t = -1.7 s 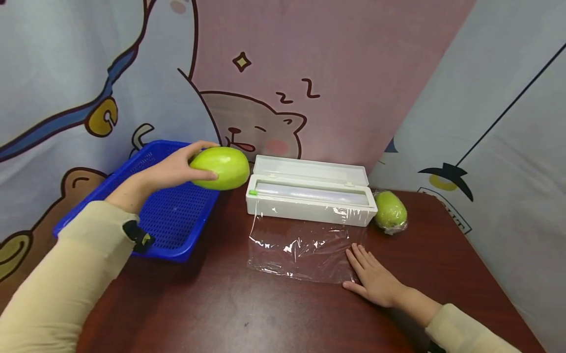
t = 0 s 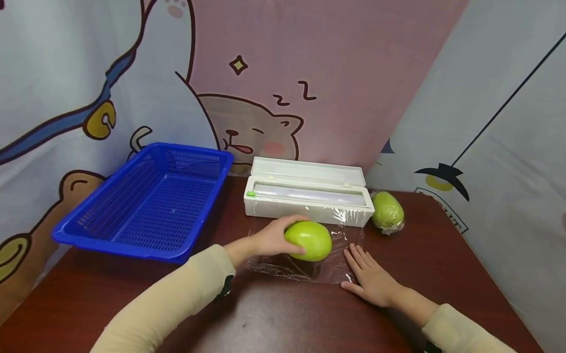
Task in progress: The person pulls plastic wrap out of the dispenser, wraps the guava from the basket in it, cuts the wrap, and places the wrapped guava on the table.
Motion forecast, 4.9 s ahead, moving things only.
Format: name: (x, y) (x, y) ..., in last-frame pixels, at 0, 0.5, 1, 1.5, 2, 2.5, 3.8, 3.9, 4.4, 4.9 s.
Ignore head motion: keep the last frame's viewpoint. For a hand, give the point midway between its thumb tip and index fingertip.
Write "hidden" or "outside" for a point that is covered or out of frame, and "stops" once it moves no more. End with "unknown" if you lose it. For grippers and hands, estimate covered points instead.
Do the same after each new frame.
left hand: (315, 235) (310, 246) (310, 240) (312, 239) (311, 245) (291, 253) (264, 267) (264, 268) (262, 260) (311, 251)

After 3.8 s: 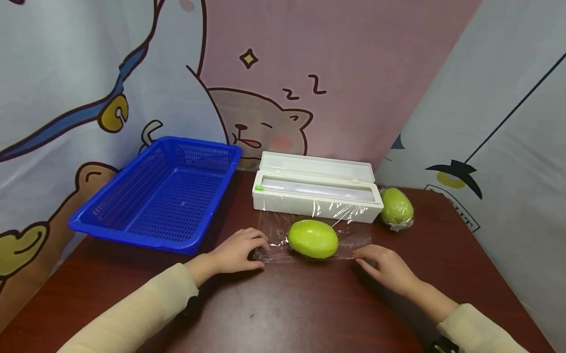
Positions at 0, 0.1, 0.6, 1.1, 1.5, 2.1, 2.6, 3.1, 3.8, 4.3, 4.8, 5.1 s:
green guava: (313, 239) (313, 239) (313, 239) (315, 239) (315, 236) (315, 232) (313, 231) (313, 229) (314, 227) (314, 225) (313, 220) (313, 219)
clear plastic wrap sheet: (313, 239) (313, 239) (314, 237) (316, 236) (315, 234) (315, 231) (314, 230) (314, 229) (314, 227) (315, 225) stops
left hand: (271, 260) (272, 262) (270, 254) (318, 246) (318, 238) unknown
right hand: (363, 260) (363, 260) (363, 260) (364, 259) (365, 255) (335, 233) (332, 230) (332, 224) (331, 223) (336, 243) (336, 238) (337, 233)

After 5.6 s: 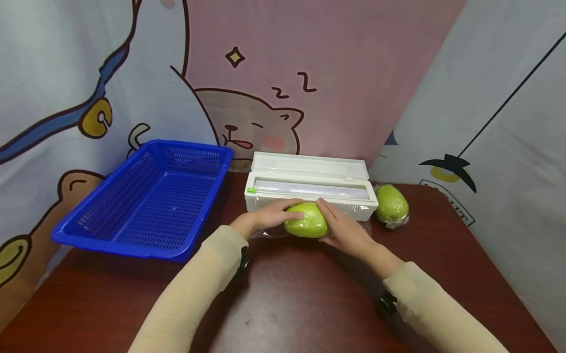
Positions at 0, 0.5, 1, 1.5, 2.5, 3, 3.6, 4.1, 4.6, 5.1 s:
left hand: (313, 209) (303, 202) (298, 222) (304, 214) (305, 206) (305, 205) (305, 208) stops

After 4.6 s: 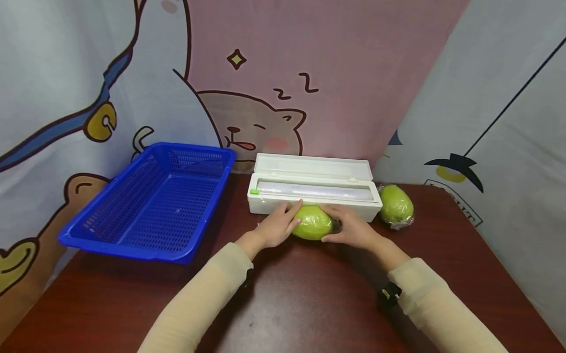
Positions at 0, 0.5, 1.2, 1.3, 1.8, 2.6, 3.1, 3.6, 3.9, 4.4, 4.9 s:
left hand: (309, 210) (308, 212) (307, 226) (307, 225) (307, 224) (307, 225) (311, 222) (312, 219) (312, 219) (311, 216) (311, 214)
right hand: (327, 223) (329, 214) (331, 214) (332, 214) (326, 231) (328, 224) (328, 220) (330, 218) (335, 212) (332, 223) (330, 219)

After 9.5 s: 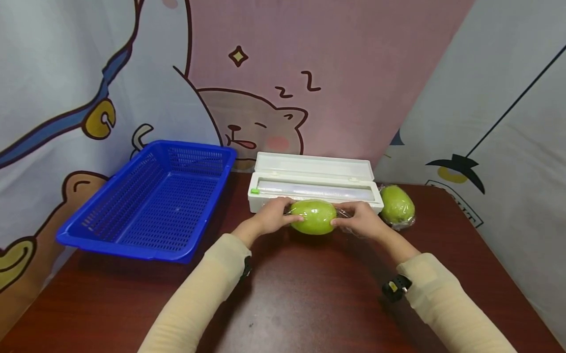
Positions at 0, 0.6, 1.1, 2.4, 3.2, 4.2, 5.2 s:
left hand: (309, 214) (308, 218) (306, 220) (306, 220) (275, 185) (272, 189) (271, 189)
right hand: (336, 214) (335, 216) (335, 219) (327, 215) (328, 222) (327, 218) (278, 187)

